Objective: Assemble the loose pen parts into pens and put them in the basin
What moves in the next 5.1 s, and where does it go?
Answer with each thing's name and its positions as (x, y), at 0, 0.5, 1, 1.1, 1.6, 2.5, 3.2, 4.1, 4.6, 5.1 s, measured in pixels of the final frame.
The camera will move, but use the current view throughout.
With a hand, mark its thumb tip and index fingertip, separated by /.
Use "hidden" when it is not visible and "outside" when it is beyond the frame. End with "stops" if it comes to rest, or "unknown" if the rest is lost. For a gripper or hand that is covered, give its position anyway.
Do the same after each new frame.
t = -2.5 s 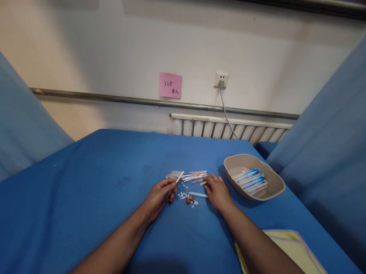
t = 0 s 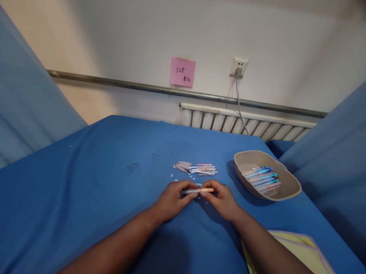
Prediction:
gray lower pen barrel with refill: (189, 191) (190, 180) (192, 193) (191, 194) (187, 178) (187, 180) (186, 186) (188, 192) (193, 193) (191, 192)
orange upper pen barrel: (207, 190) (219, 178) (213, 185) (208, 191) hidden hidden hidden hidden hidden (226, 185)
white patterned upper pen barrel: hidden hidden hidden hidden (207, 172) (208, 176) (209, 180) (206, 186) (210, 186) (207, 191)
left hand: (197, 195)/(200, 193) (191, 182)/(194, 182) (198, 194)/(201, 196) (197, 196)/(201, 199) (191, 178)/(189, 181) (189, 181)/(190, 183) (193, 186)/(198, 191) (197, 195)/(199, 194) stops
right hand: (201, 194)/(201, 193) (214, 178)/(215, 182) (207, 187)/(207, 189) (203, 192)/(204, 193) (216, 176)/(212, 173) (216, 174)/(210, 174) (215, 177)/(211, 180) (209, 186)/(205, 187) (204, 191)/(205, 189) (202, 194)/(203, 192)

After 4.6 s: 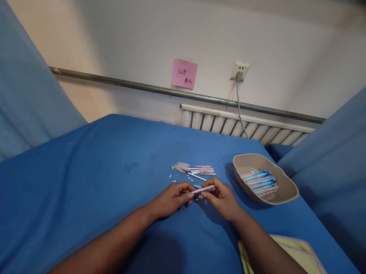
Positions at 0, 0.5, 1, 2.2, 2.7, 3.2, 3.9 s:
left hand: (195, 196)/(198, 198) (195, 195)/(198, 196) (193, 195)/(196, 196) (194, 198)/(196, 197) (192, 195)/(195, 194) (194, 197)/(196, 195) (192, 192)/(194, 176)
right hand: (202, 193)/(203, 191) (200, 195)/(202, 194) (200, 198)/(199, 194) (201, 192)/(203, 200) (201, 192)/(201, 198) (202, 191)/(204, 200) (203, 188)/(203, 195)

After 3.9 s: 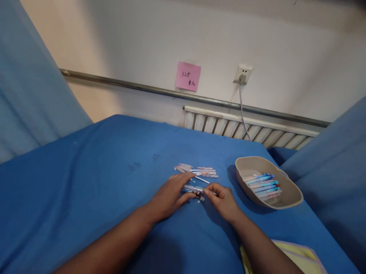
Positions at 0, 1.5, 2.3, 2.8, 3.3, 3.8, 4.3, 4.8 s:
gray lower pen barrel with refill: (190, 189) (198, 195) (194, 199) hidden hidden hidden hidden hidden
white patterned upper pen barrel: (210, 192) (213, 179) (208, 182) hidden hidden hidden hidden hidden
left hand: (194, 193)/(196, 177) (202, 199)/(199, 201) (204, 200)/(200, 201) (261, 176)/(258, 175) (267, 177)/(263, 175) (180, 177)/(176, 180) (185, 180)/(189, 180) (191, 178)/(191, 182)
right hand: (205, 190)/(205, 197) (207, 185)/(206, 187) (219, 172)/(211, 180) (205, 172)/(202, 173) (206, 179)/(203, 180) (217, 175)/(216, 179) (211, 181)/(211, 187) (209, 194)/(207, 191)

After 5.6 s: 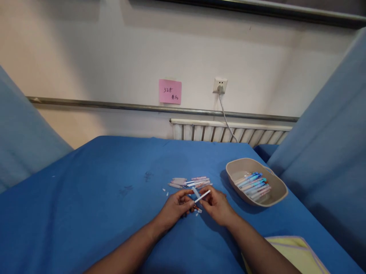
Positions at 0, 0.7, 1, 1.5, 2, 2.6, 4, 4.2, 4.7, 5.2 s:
light blue lower pen barrel: (197, 194) (190, 199) (188, 198) (165, 180) (180, 197) (185, 201) (180, 218) (176, 206) stops
white pen refill: (202, 196) (198, 203) (197, 198) (208, 187) (209, 186) (205, 191) (192, 202) (185, 190) stops
left hand: (196, 202)/(195, 194) (195, 202)/(192, 200) (192, 199)/(189, 198) (166, 184)/(164, 181) (180, 202)/(184, 198) (188, 200)/(190, 209) (191, 205)/(194, 205) (185, 195)/(186, 194) stops
right hand: (200, 202)/(199, 197) (199, 197)/(201, 202) (200, 197)/(201, 202) (219, 182)/(218, 186) (220, 182)/(217, 186) (216, 186)/(215, 190) (202, 199)/(197, 205) (216, 187)/(214, 190) (219, 197)/(217, 198) (216, 194)/(215, 195)

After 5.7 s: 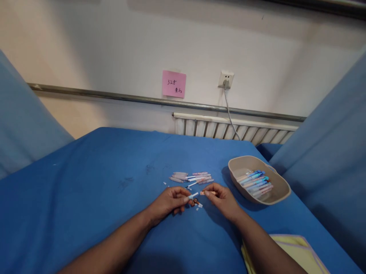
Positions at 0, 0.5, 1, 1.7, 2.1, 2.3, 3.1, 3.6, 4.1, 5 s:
orange upper pen barrel: (208, 193) (209, 193) (205, 199) (202, 203) (202, 205) (204, 203) (212, 197) (218, 197) (202, 182) (194, 185)
light blue lower pen barrel: (187, 199) (189, 199) (191, 203) (187, 206) (187, 206) (191, 205) (193, 209) (189, 207) (185, 205) (178, 197)
left hand: (191, 198)/(191, 198) (193, 200)/(194, 200) (196, 206)/(196, 203) (195, 206)/(198, 205) (194, 209)/(198, 202) (194, 209)/(199, 202) (199, 206)/(200, 215) (198, 208)/(199, 215) (190, 194)/(190, 194) (189, 190)/(190, 194)
right hand: (205, 192)/(204, 195) (205, 193)/(204, 195) (201, 201)/(199, 202) (200, 205)/(202, 208) (199, 206)/(200, 208) (198, 206)/(200, 209) (197, 204)/(199, 207) (197, 207)/(202, 210) (224, 176)/(217, 181) (205, 200)/(200, 199)

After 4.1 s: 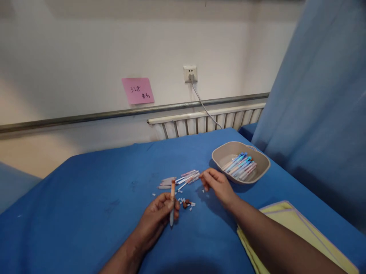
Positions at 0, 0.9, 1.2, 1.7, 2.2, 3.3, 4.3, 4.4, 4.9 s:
orange upper pen barrel: (173, 191) (174, 193) (182, 199) (184, 202) (186, 203) (186, 203) (218, 155) (233, 142) hidden
light blue lower pen barrel: (172, 215) (166, 209) (170, 211) (175, 216) (171, 231) (173, 231) (211, 177) (224, 165) hidden
small brown pen topper: (189, 203) (191, 200) (194, 191) (193, 187) (192, 189) (191, 188) (224, 145) (238, 134) (245, 148)
left hand: (175, 202)/(176, 202) (175, 198)/(178, 201) (180, 206)/(185, 208) (183, 209)/(187, 211) (183, 209)/(187, 214) (184, 208)/(188, 212) (224, 157)/(219, 159) (239, 145)/(232, 148) (245, 153)/(239, 155)
right hand: (204, 174)/(200, 180) (196, 200)/(191, 202) (193, 188)/(193, 183) (191, 191)/(193, 185) (192, 188)/(192, 188) (193, 187)/(188, 185) (191, 175)/(186, 187) (187, 182)/(184, 193) (187, 202)/(176, 199)

